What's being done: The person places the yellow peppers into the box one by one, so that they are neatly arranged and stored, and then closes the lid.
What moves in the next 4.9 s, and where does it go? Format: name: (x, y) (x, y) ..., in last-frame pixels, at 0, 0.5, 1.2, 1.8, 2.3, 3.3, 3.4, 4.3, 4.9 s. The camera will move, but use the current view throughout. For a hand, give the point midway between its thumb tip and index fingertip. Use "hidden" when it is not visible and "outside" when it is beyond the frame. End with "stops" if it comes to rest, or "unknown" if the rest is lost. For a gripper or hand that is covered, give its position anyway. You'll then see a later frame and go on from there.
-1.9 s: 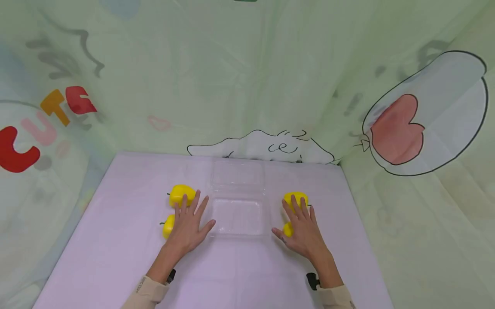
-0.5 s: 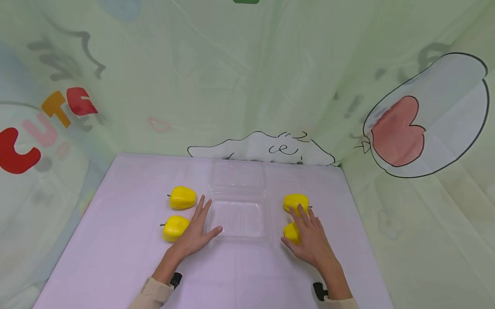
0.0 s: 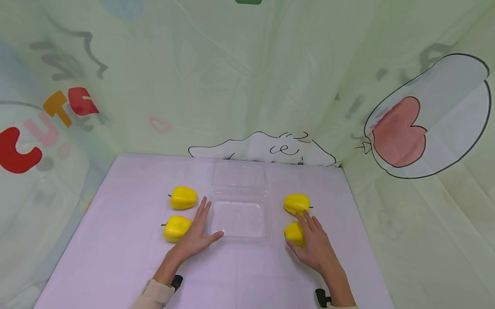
yellow bell pepper: (297, 233) (297, 233) (297, 233) (298, 233) (298, 233) (295, 225) (294, 225) (275, 222) (264, 222)
right hand: (303, 226) (307, 228) (308, 230) (308, 230) (308, 229) (305, 222) (304, 221) (284, 221) (273, 220)

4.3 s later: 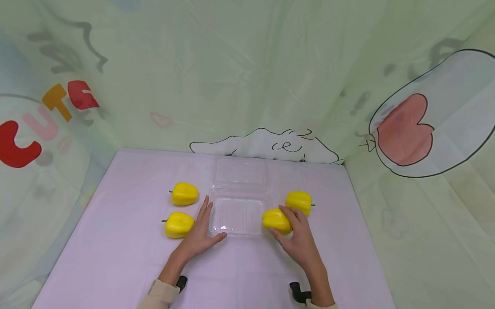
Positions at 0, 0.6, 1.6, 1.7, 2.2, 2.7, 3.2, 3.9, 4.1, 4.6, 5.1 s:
yellow bell pepper: (277, 221) (266, 221) (257, 221) (256, 222) stops
right hand: (286, 219) (275, 219) (265, 219) (265, 220) (264, 221) (262, 221) (262, 221) (261, 220) (261, 221) (266, 218) (290, 206)

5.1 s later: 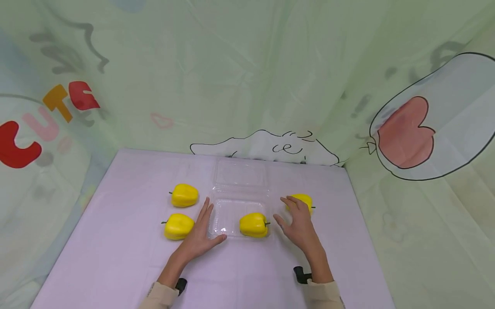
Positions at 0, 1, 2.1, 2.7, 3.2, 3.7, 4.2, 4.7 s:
yellow bell pepper: (300, 204) (300, 204) (298, 205) (296, 201) (287, 200) (272, 201) (264, 203) (262, 202)
right hand: (290, 208) (318, 200) (314, 201) (311, 198) (302, 197) (287, 199) (278, 200) (276, 200)

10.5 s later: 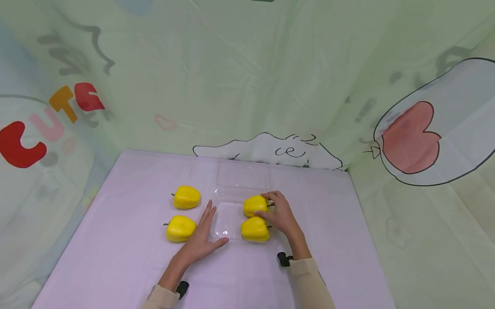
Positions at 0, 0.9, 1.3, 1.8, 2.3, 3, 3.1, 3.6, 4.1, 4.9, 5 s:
right hand: (269, 203) (269, 203) (270, 204) (275, 204) (276, 220) (272, 230) stops

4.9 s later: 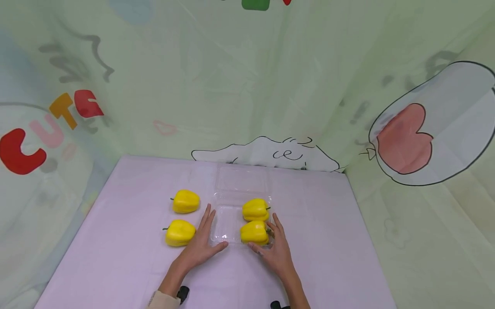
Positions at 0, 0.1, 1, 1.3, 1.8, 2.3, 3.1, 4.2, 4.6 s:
yellow bell pepper: (180, 233) (180, 233) (180, 233) (180, 233) (181, 233) (181, 233) (180, 233) (191, 227) (205, 227)

